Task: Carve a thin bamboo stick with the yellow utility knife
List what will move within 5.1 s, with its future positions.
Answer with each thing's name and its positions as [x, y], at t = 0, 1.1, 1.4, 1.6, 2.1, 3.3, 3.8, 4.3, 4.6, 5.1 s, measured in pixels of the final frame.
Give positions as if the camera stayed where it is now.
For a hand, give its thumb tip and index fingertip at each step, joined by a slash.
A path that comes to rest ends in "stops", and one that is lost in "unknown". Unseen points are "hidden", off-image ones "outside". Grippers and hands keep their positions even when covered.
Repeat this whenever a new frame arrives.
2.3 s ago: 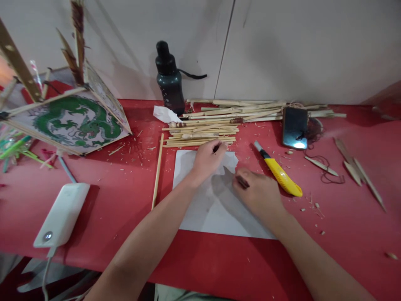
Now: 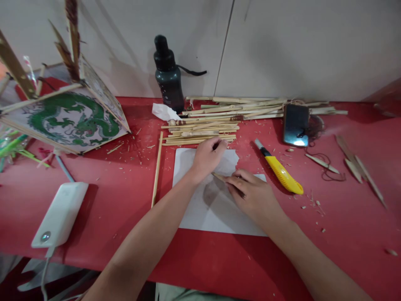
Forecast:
short pointed bamboo piece: [227, 181] [221, 182] [224, 176] [223, 177] [223, 186] [223, 191] [224, 190] [220, 181] stops
right hand: [230, 183]/[221, 179] [227, 195]/[222, 181] [228, 189]/[223, 173] [230, 190]/[223, 173] [238, 206]/[223, 188] [236, 207]/[223, 187] [234, 205]/[223, 184] [229, 196]/[220, 178] [226, 195]/[220, 177] [225, 195]/[219, 177]

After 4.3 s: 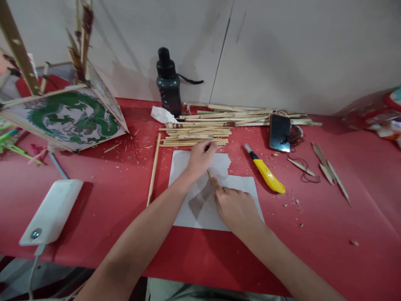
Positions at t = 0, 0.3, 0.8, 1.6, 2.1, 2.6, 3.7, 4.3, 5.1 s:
short pointed bamboo piece: [214, 181] [213, 180] [214, 181] [215, 182] [215, 182] [213, 183] [223, 176] [223, 175] [217, 174]
right hand: [221, 195]/[213, 178] [219, 193]/[213, 177] [218, 194]/[212, 178] [218, 194]/[211, 177] [218, 194]/[211, 177] [219, 194]/[210, 177] [226, 183]/[221, 171] [229, 182]/[224, 170] [224, 187]/[217, 171]

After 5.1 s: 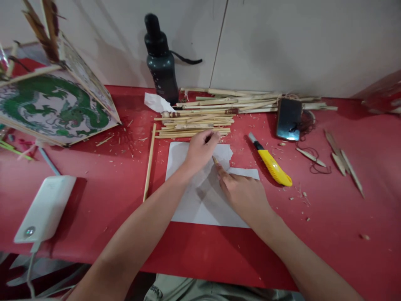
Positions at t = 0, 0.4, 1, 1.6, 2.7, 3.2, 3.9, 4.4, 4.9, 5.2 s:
right hand: [225, 180]/[217, 164] [230, 183]/[217, 164] [229, 180]/[217, 162] [220, 184]/[214, 167] [225, 173]/[220, 160] [225, 175]/[219, 162] [223, 173]/[218, 163] [224, 173]/[216, 159] [223, 173]/[216, 160] [220, 172]/[215, 160]

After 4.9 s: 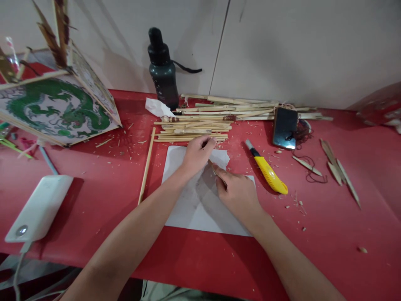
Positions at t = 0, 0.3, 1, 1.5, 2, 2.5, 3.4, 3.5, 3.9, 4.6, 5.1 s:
short pointed bamboo piece: [214, 170] [213, 170] [213, 173] [211, 171] [210, 169] [209, 169] [209, 171] [210, 171] [209, 169] stops
left hand: [216, 138]/[209, 149] [216, 138]/[211, 149] [211, 135]/[205, 148] [208, 129]/[203, 147] [208, 130]/[200, 148] [210, 132]/[199, 149] [210, 131]/[199, 149] [211, 131]/[200, 149] [211, 131]/[199, 149] [210, 136]/[200, 150] [206, 132]/[197, 149]

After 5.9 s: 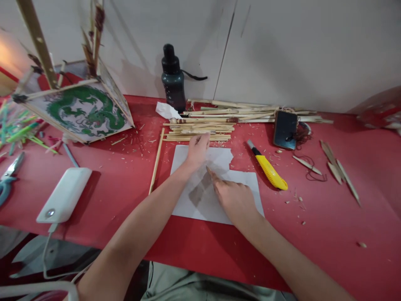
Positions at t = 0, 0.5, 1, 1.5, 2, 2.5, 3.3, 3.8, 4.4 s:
short pointed bamboo piece: [211, 175] [210, 172] [211, 167] [212, 166] [213, 167] [216, 170] [253, 163] [246, 161] [246, 159]
left hand: [210, 129]/[202, 147] [211, 128]/[202, 147] [211, 130]/[201, 147] [210, 130]/[201, 146] [212, 129]/[202, 148] [212, 130]/[202, 147] [250, 145]/[245, 152] [247, 148]/[237, 157] [246, 155]/[241, 155]
right hand: [218, 184]/[211, 170] [218, 182]/[211, 169] [219, 180]/[212, 168] [220, 177]/[212, 164] [220, 178]/[214, 165] [222, 175]/[214, 165] [256, 156]/[235, 154] [249, 163]/[236, 171] [249, 164]/[237, 173]

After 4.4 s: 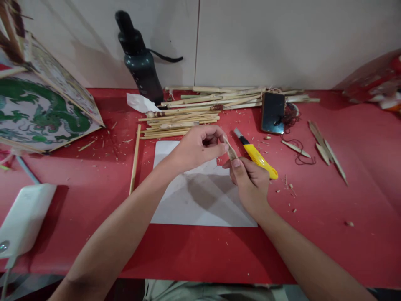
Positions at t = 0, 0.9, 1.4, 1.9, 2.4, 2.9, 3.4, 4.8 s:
short pointed bamboo piece: [231, 153] [229, 152] [230, 152] [231, 153] [228, 154] [227, 154] [221, 161] [207, 170]
left hand: [230, 149]/[224, 148] [220, 131]/[221, 142] [214, 132]/[222, 136] [215, 133]/[221, 137] [225, 138]/[220, 142] [224, 141]/[219, 146] [214, 141]/[214, 143] [194, 133]/[197, 144]
right hand: [235, 158]/[223, 168] [234, 160]/[222, 168] [235, 159]/[222, 167] [234, 159]/[222, 166] [232, 160]/[221, 169] [231, 160]/[221, 170] [227, 159]/[220, 153] [211, 174]/[204, 161]

